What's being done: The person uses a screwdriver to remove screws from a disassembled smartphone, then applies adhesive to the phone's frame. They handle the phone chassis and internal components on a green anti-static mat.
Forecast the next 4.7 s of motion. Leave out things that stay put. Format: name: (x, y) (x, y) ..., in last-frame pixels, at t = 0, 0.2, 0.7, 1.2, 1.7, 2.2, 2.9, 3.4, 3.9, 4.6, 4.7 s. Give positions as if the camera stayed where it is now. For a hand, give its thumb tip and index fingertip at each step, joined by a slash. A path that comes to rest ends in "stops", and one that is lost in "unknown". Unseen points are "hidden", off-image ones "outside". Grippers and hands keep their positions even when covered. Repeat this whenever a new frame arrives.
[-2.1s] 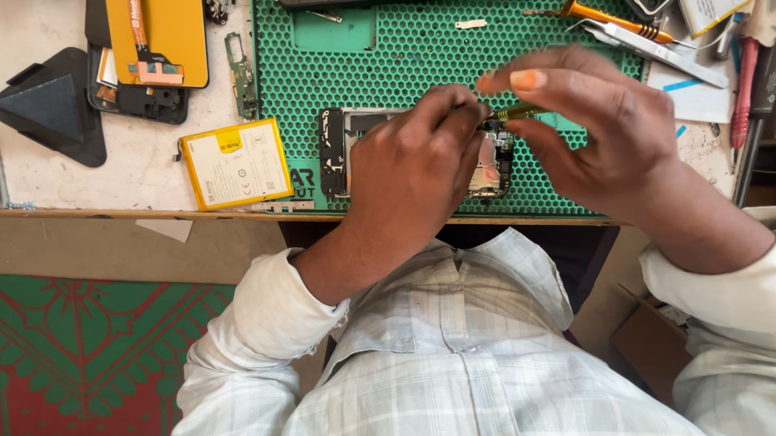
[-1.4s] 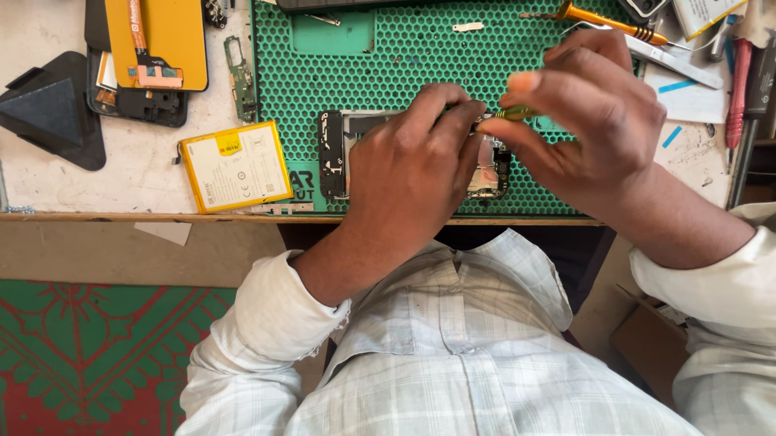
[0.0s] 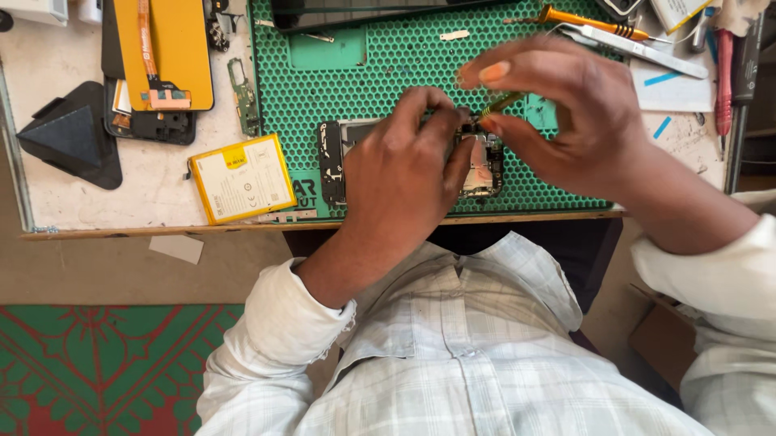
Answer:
opened smartphone chassis: (411, 160) (411, 160) (411, 160) (411, 160) (411, 160) (411, 160) (411, 160) (411, 160) (443, 115) (494, 129) (495, 141)
green screwdriver: (503, 102) (532, 97) (587, 98) (599, 74) (611, 47) (627, 19) outside outside outside outside outside
left hand: (474, 138)/(462, 115) (497, 146)/(483, 128) (543, 191)/(528, 120) (548, 199)/(540, 116) (550, 187)/(548, 98) (546, 181)/(550, 84) (562, 162)/(574, 53) (555, 152)/(561, 32) (527, 143)/outside (563, 67)/outside (571, 68)/outside
right hand: (476, 119)/(496, 67) (504, 118)/(541, 80) (537, 127)/(584, 70) (556, 99)/(583, 44) (561, 78)/(604, 14) (555, 67)/outside (627, 23)/outside (646, 24)/outside (696, 12)/outside (630, 10)/outside (619, 16)/outside

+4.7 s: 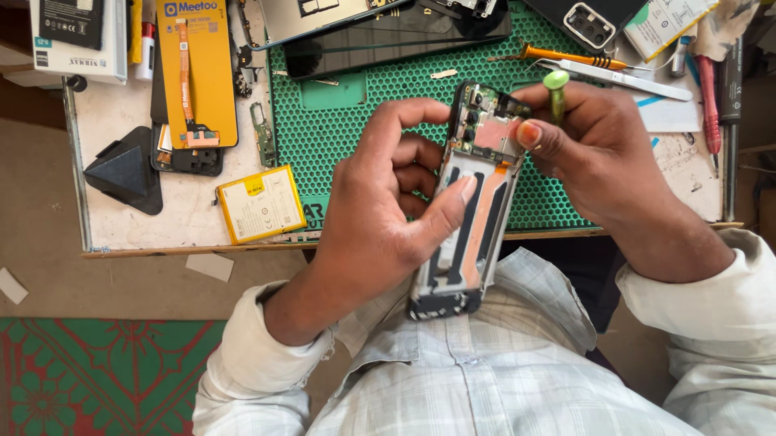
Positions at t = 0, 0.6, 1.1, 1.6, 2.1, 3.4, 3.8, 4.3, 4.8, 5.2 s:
opened smartphone chassis: (469, 201) (473, 218) (465, 188) (418, 157) (441, 130) (429, 132) stops
green screwdriver: (557, 99) (538, 106) (584, 115) (605, 104) (651, 114) stops
left hand: (471, 189)/(444, 113) (474, 213)/(441, 133) (436, 186)/(408, 144) (416, 115)/(431, 82) (447, 123)/(445, 82) (481, 194)/(487, 155) (479, 195)/(486, 154) (479, 195)/(488, 154) stops
right hand: (530, 127)/(514, 104) (521, 137)/(497, 113) (564, 142)/(534, 122) (587, 121)/(600, 88) (553, 154)/(559, 142) (562, 189)/(523, 152) (563, 185)/(519, 146) (563, 187)/(520, 146) (558, 185)/(522, 154) (562, 187)/(521, 154)

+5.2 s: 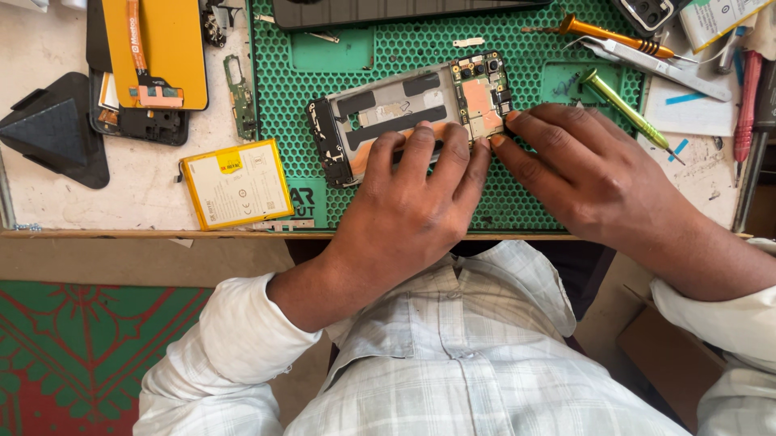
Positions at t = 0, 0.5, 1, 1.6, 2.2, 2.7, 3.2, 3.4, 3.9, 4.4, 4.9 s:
opened smartphone chassis: (410, 119) (410, 119) (410, 119) (410, 119) (410, 119) (410, 119) (426, 43) (479, 12) (496, 116) (496, 131) (505, 138)
left hand: (459, 180)/(472, 138) (461, 180)/(478, 137) (459, 178)/(476, 134) (454, 176)/(472, 134) (445, 159)/(466, 118) (445, 137)/(458, 106) (460, 86)/outside (505, 63)/outside (483, 64)/(480, 16) (500, 94)/(486, 53) (503, 104)/(490, 62)
right hand: (538, 172)/(502, 136) (547, 173)/(507, 136) (546, 170)/(506, 131) (528, 167)/(494, 129) (517, 155)/(486, 116) (511, 134)/(495, 112) (534, 75)/(537, 13) (520, 9)/outside (552, 42)/(524, 24) (549, 60)/(539, 41) (567, 77)/(549, 56)

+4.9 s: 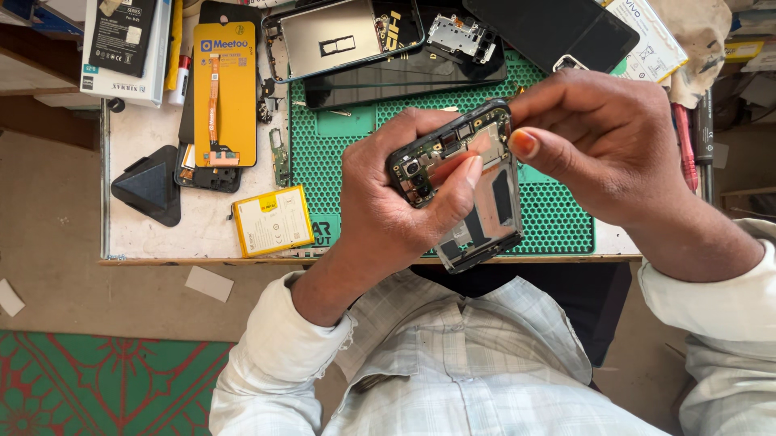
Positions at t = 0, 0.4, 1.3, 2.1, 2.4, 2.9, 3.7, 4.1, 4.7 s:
opened smartphone chassis: (463, 185) (465, 185) (474, 190) (476, 193) (476, 194) (477, 195) (483, 198) (484, 201) (497, 218)
left hand: (474, 164)/(462, 135) (478, 163)/(463, 133) (483, 166)/(476, 136) (483, 173)/(473, 146) (482, 177)/(473, 149) (484, 178)/(470, 149) (495, 183)/(480, 159) (498, 185)/(482, 159) (504, 195)/(492, 151)
right hand: (522, 144)/(514, 129) (517, 144)/(515, 129) (521, 145)/(517, 128) (516, 150)/(520, 137) (523, 155)/(521, 142) (529, 163)/(520, 142) (538, 159)/(532, 142) (534, 163)/(538, 142) (528, 178)/(529, 156)

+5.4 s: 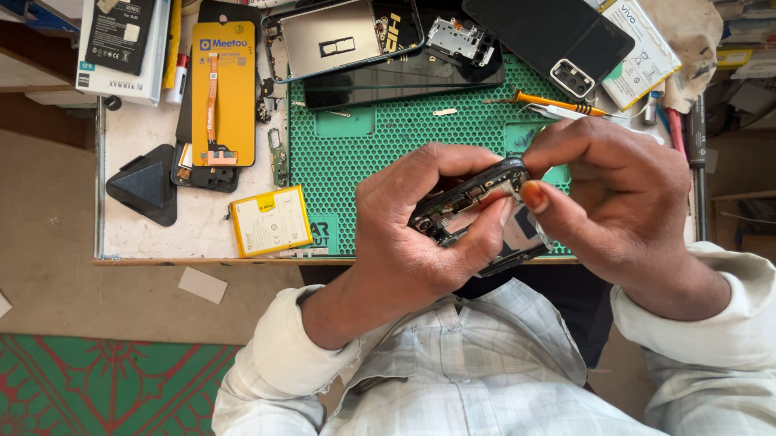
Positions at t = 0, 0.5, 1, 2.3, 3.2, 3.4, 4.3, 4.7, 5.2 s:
opened smartphone chassis: (481, 218) (483, 222) (476, 224) (469, 196) (465, 199) (464, 197) (461, 203) stops
left hand: (503, 201)/(488, 170) (506, 210)/(490, 188) (502, 214)/(476, 206) (471, 158)/(454, 152) (471, 162)/(448, 160) (468, 160)/(445, 161) (459, 163)/(446, 154) (465, 171)/(449, 157) (470, 178)/(449, 163)
right hand: (526, 189)/(534, 169) (524, 197)/(540, 169) (516, 196)/(531, 173) (489, 152)/(490, 139) (485, 159)/(480, 146) (483, 160)/(478, 144) (484, 167)/(482, 151) (485, 169)/(488, 155) (487, 176)/(490, 158)

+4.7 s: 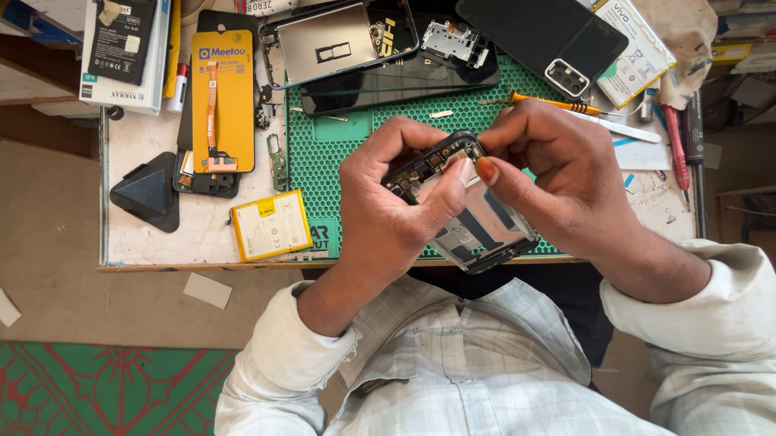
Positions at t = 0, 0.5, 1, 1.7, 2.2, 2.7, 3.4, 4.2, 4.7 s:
opened smartphone chassis: (461, 202) (458, 204) (458, 210) (462, 222) (416, 208) (414, 217) (406, 202) stops
left hand: (465, 169)/(449, 156) (470, 176)/(449, 162) (470, 180)/(444, 178) (469, 179)/(451, 169) (477, 170)/(458, 138) (474, 182)/(471, 159) (440, 237)/(456, 207) (449, 247)/(460, 216) (454, 248)/(462, 219)
right hand: (485, 167)/(487, 153) (487, 173)/(489, 156) (485, 179)/(491, 165) (492, 181)/(489, 166) (507, 182)/(506, 167) (504, 215)/(495, 205) (509, 220)/(485, 207) (520, 230)/(487, 210) (523, 229)/(488, 211)

